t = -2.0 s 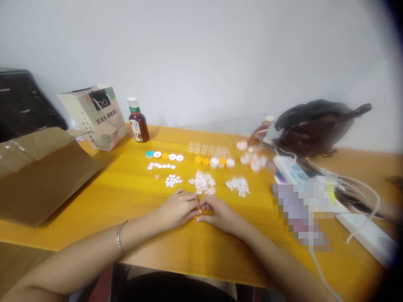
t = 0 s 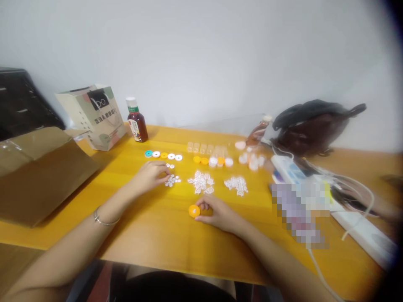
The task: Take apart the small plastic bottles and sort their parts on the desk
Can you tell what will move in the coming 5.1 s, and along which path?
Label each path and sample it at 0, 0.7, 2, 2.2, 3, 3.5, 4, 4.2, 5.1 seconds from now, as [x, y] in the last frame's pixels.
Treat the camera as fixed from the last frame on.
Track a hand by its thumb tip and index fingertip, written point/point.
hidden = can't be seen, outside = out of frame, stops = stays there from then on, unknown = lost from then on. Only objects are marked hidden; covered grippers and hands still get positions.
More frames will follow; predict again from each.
orange plastic disc: [194, 211] [197, 211] [195, 209] [195, 210] [197, 209] [199, 203] [162, 153] stops
left hand: [171, 176]/[171, 177] [192, 207]/[192, 209] [188, 200]/[188, 199] [165, 177]/[163, 178] [171, 181]/[168, 183] [190, 205]/[194, 207] [161, 155]/[161, 156] [162, 156]/[162, 157] [186, 203]/[194, 191]
right hand: [197, 218]/[198, 209] [197, 217]/[199, 209] [198, 216]/[197, 209] [199, 216]/[197, 209] [200, 215]/[199, 207] [200, 210]/[199, 199] [196, 211]/[197, 206] [197, 211]/[198, 206] [249, 163]/[251, 159]

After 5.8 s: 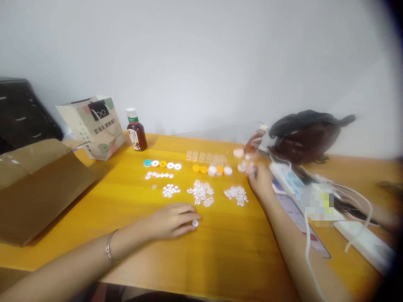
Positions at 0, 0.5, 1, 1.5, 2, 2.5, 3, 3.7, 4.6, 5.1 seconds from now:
clear plastic bottle body: [252, 170] [226, 178] [197, 218] stops
white bottle cap: hidden [222, 182] [195, 224] stops
left hand: [193, 228]/[201, 220] [181, 207]/[187, 206] [155, 176]/[157, 178] [155, 174]/[157, 172] [197, 234]/[191, 220] [194, 228]/[189, 219] [196, 232]/[191, 220] [194, 232]/[190, 219] stops
right hand: [249, 171]/[252, 167] [227, 182]/[229, 175] [199, 224]/[195, 216] [199, 225]/[194, 214] [199, 225]/[197, 220] [193, 224]/[204, 218] [192, 222]/[200, 227] [190, 226]/[196, 207] [195, 229]/[195, 209] [194, 224]/[197, 215]

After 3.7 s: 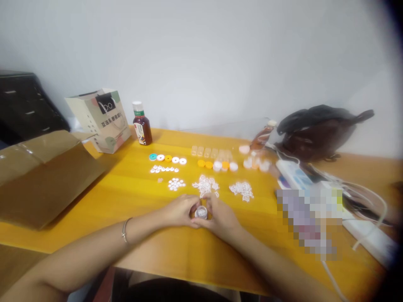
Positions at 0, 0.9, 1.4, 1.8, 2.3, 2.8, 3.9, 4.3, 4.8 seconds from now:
clear plastic bottle body: [201, 211] [202, 212] [203, 212] [202, 211] [202, 211] [202, 213] [218, 196] [211, 195] [208, 192]
left hand: [199, 224]/[195, 212] [199, 223]/[194, 212] [199, 221]/[194, 212] [200, 223]/[193, 212] [200, 224]/[194, 212] [197, 222]/[196, 212] [200, 226]/[202, 211] [201, 203]/[203, 187] [207, 195]/[208, 188]
right hand: [196, 219]/[202, 201] [201, 222]/[201, 202] [200, 217]/[203, 209] [195, 217]/[204, 205] [197, 221]/[202, 202] [203, 220]/[198, 211] [216, 200]/[219, 192] [209, 202]/[210, 192] [208, 203]/[212, 186]

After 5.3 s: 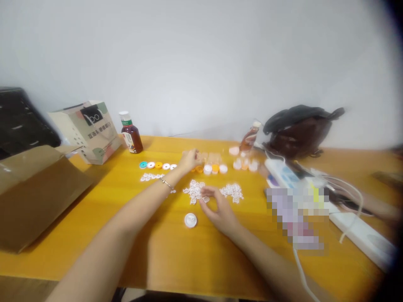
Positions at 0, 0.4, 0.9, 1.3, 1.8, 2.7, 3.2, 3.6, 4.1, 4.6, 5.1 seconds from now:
translucent white plastic insert: [190, 220] [190, 220] [190, 220] [190, 219] [191, 217] [191, 219] [195, 213] [202, 197] [194, 202] [191, 196] [193, 200]
left hand: [200, 161]/[199, 155] [202, 162]/[203, 159] [196, 166]/[199, 164] [187, 231]/[190, 217] [191, 225]/[185, 221] [192, 226]/[185, 221] [191, 231]/[185, 223] [194, 244]/[185, 223] [189, 205]/[194, 197] [190, 200]/[191, 193] [190, 204]/[196, 198]
right hand: [202, 201]/[203, 189] [202, 203]/[201, 191] [203, 204]/[200, 200] [194, 223]/[194, 219] [193, 219]/[190, 222] [194, 219]/[191, 223] [195, 214]/[195, 215] [198, 198]/[200, 203] [195, 204]/[194, 213] [193, 193]/[190, 200] [194, 198]/[190, 200]

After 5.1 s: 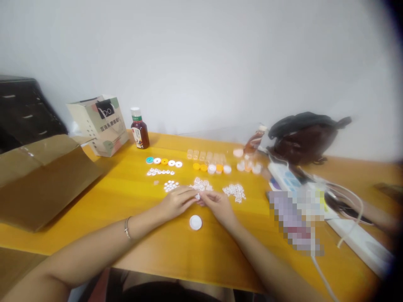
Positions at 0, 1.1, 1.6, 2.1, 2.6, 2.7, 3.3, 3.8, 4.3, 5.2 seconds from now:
translucent white plastic insert: [198, 196] [191, 188] [191, 188] [197, 195] [198, 199] [197, 198] [197, 198] [199, 200] [197, 199] [206, 185]
left hand: [195, 200]/[200, 195] [190, 194]/[192, 185] [191, 194]/[192, 186] [196, 198]/[198, 193] [196, 197]/[196, 204] [195, 196]/[196, 202] [195, 196]/[192, 205] [196, 198]/[195, 208] [196, 197]/[194, 207] [190, 189]/[190, 197]
right hand: [199, 194]/[195, 196] [211, 185]/[211, 186] [206, 188]/[206, 187] [199, 199]/[199, 193] [199, 201]/[204, 203] [198, 201]/[203, 203] [202, 196]/[202, 203] [204, 195]/[202, 210] [200, 195]/[202, 210] [206, 184]/[205, 185]

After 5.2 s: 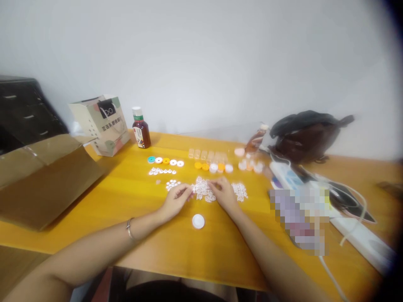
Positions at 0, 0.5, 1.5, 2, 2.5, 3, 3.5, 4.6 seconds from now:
white bottle cap: [198, 221] [198, 221] [198, 221] [198, 221] [199, 219] [209, 166] [207, 164] [206, 164]
left hand: [193, 188]/[193, 196] [194, 191]/[194, 200] [198, 209]/[198, 207] [196, 233]/[199, 217] [195, 229]/[200, 216] [194, 228]/[199, 217] [195, 229]/[200, 217] [199, 218]/[199, 217]
right hand: [208, 182]/[208, 184] [208, 186]/[204, 183] [244, 187]/[249, 195] [218, 197]/[225, 197] [200, 227]/[204, 220] [209, 169]/[210, 164] [205, 166]/[208, 162] [196, 228]/[200, 216]

